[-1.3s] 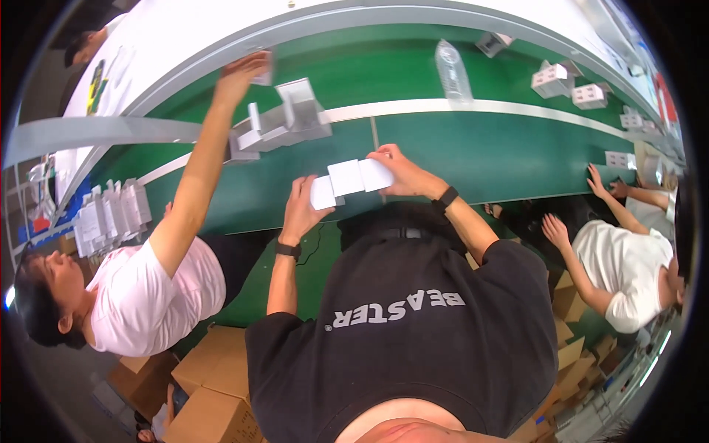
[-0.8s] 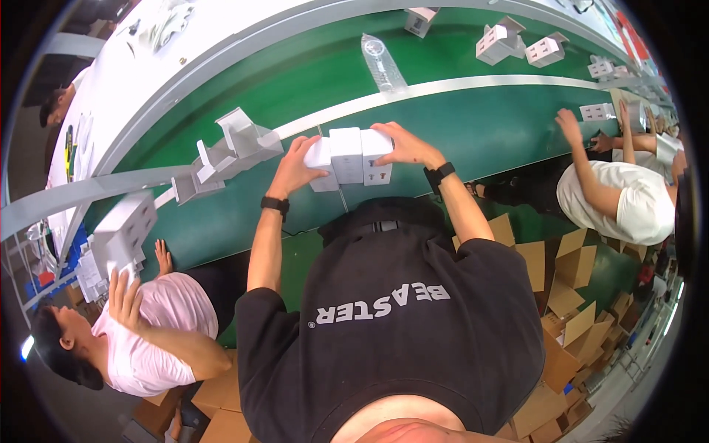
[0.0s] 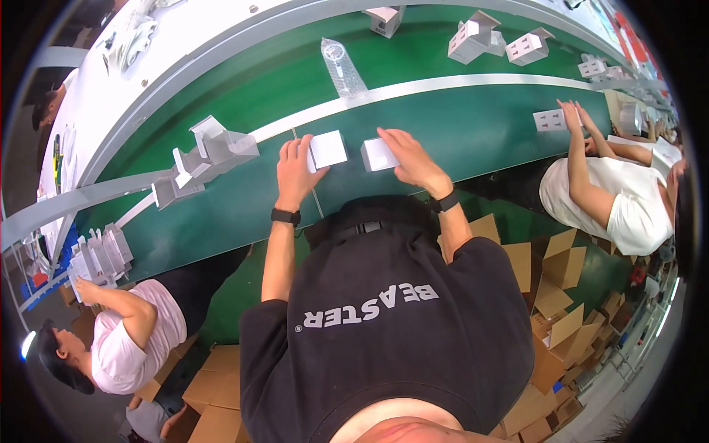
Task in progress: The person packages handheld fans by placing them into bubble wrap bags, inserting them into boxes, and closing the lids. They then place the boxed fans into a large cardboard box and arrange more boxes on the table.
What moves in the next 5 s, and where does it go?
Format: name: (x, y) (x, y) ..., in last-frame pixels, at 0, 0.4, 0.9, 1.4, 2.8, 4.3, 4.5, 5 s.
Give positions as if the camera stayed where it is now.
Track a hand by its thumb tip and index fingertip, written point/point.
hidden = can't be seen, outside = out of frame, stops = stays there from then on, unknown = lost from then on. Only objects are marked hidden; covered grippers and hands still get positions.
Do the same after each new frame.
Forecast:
small white fan box: (310, 158) (316, 167) (319, 166) (317, 169) (305, 164) (302, 183) (304, 190) (311, 168)
small white fan box: (328, 150) (336, 162) (338, 161) (342, 158) (336, 162) (337, 155) (339, 160) (346, 151)
small white fan box: (379, 154) (389, 153) (378, 157) (373, 158) (402, 151) (402, 151) hidden hidden
left hand: (324, 169)/(311, 135) (325, 178)/(319, 145) (329, 182)/(322, 146) (328, 184)/(314, 139) (305, 183)/(297, 145) (307, 201)/(293, 164) (307, 208)/(283, 177) (314, 185)/(301, 150)
right hand: (392, 164)/(379, 128) (400, 172)/(395, 135) (385, 170)/(372, 136) (373, 177)/(381, 133) (348, 180)/(329, 141) (352, 166)/(339, 137) (357, 169)/(340, 141) (362, 167)/(350, 134)

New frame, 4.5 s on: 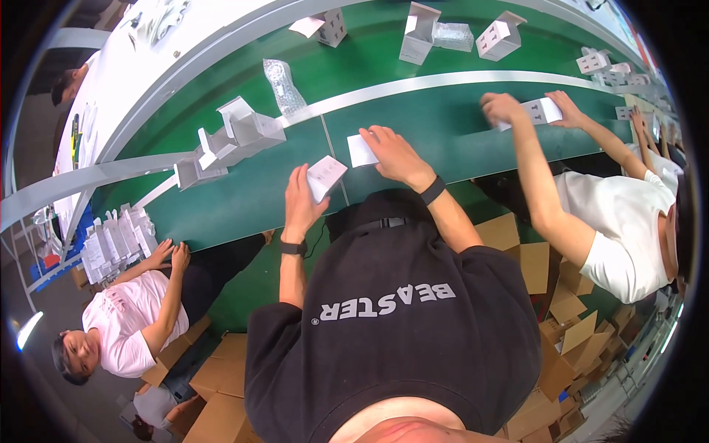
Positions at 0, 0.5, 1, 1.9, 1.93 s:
small white fan box: (326, 177) (334, 155) (431, 134) hidden hidden
small white fan box: (362, 150) (370, 141) (449, 132) hidden hidden
left hand: (328, 195)/(305, 164) (336, 173)/(324, 138) (428, 152)/(431, 113) (247, 138)/(207, 145) (251, 137)/(212, 144)
right hand: (380, 159)/(364, 131) (385, 157)/(374, 125) (458, 141)/(452, 113) (388, 183)/(383, 165) (390, 184)/(385, 165)

